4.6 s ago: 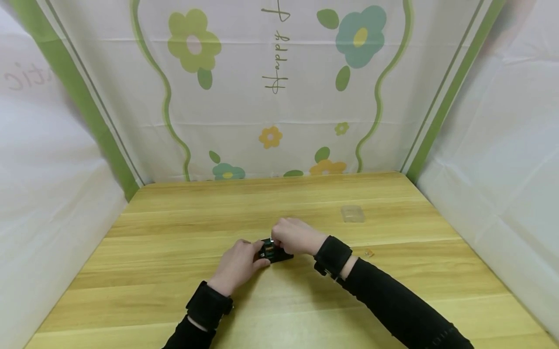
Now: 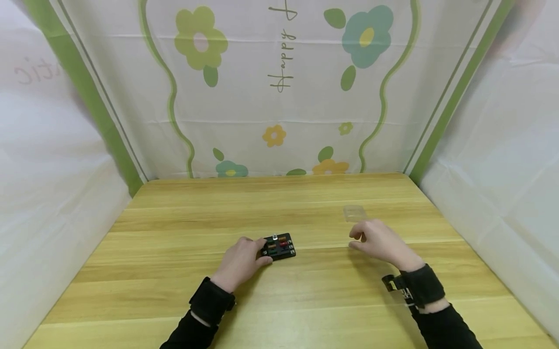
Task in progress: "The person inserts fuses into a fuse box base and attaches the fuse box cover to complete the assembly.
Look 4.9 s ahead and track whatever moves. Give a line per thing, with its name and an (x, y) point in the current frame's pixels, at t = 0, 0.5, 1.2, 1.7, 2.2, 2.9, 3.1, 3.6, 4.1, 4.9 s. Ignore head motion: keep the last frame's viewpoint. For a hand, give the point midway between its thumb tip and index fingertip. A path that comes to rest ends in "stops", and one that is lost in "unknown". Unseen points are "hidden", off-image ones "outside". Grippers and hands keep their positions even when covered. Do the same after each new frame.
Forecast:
orange blade fuse: (372, 254) (372, 254) (370, 252) (369, 253) (368, 253) (370, 252) (369, 253) (369, 252) (368, 252) (363, 244)
right hand: (352, 243) (364, 240) (371, 251) (369, 253) (369, 254) (371, 255) (371, 255) (371, 256) (370, 256) (366, 245)

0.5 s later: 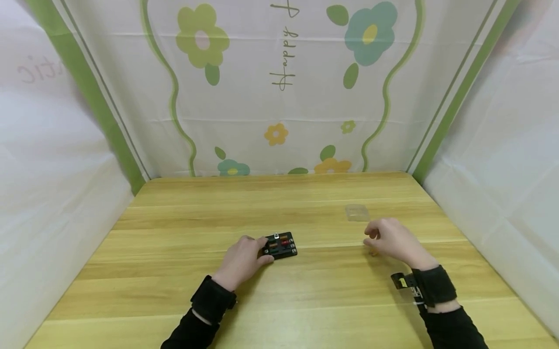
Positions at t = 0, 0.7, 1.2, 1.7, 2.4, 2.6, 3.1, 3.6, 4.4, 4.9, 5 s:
orange blade fuse: (373, 254) (372, 252) (371, 252) (370, 252) (372, 252) (372, 252) (371, 252) (370, 252) (365, 243) (356, 241) (355, 241)
right hand: (366, 240) (373, 251) (371, 253) (371, 254) (373, 254) (373, 254) (373, 256) (372, 256) (368, 244) (359, 243) (358, 243)

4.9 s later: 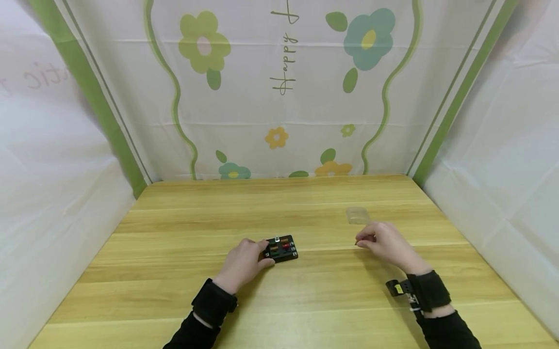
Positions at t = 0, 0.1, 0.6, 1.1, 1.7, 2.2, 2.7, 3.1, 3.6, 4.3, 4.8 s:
orange blade fuse: (356, 243) (355, 243) (352, 243) (346, 239) (338, 239) (334, 238) (324, 237) (313, 238) (297, 244) (287, 247) (285, 248)
right hand: (359, 245) (358, 245) (354, 244) (349, 242) (340, 242) (335, 241) (325, 239) (313, 241) (296, 246) (289, 249) (286, 251)

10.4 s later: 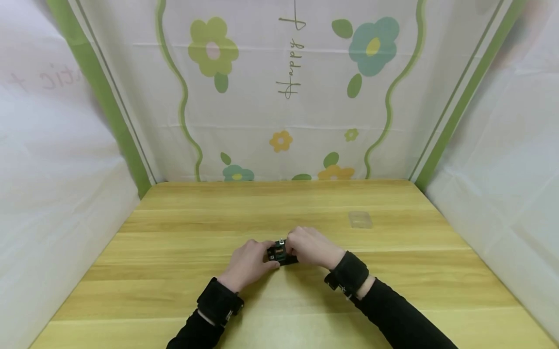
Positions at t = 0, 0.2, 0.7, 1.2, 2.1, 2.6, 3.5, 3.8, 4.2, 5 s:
right hand: (295, 255) (295, 255) (294, 254) (295, 254) (293, 255) (294, 254) (292, 256) (296, 249) (301, 248) (324, 233)

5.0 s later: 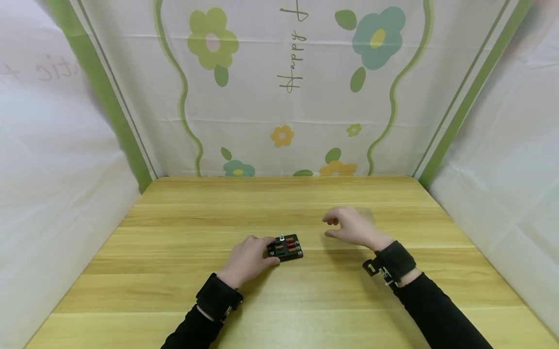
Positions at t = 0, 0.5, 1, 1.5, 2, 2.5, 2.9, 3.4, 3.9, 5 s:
clear plastic fuse box cover: (365, 213) (365, 213) (365, 213) (365, 213) (363, 215) (363, 215) (363, 216) (362, 217) (360, 217) (346, 223)
right hand: (325, 230) (347, 218) (361, 211) (368, 213) (367, 215) (367, 216) (367, 216) (366, 217) (365, 216) (349, 222)

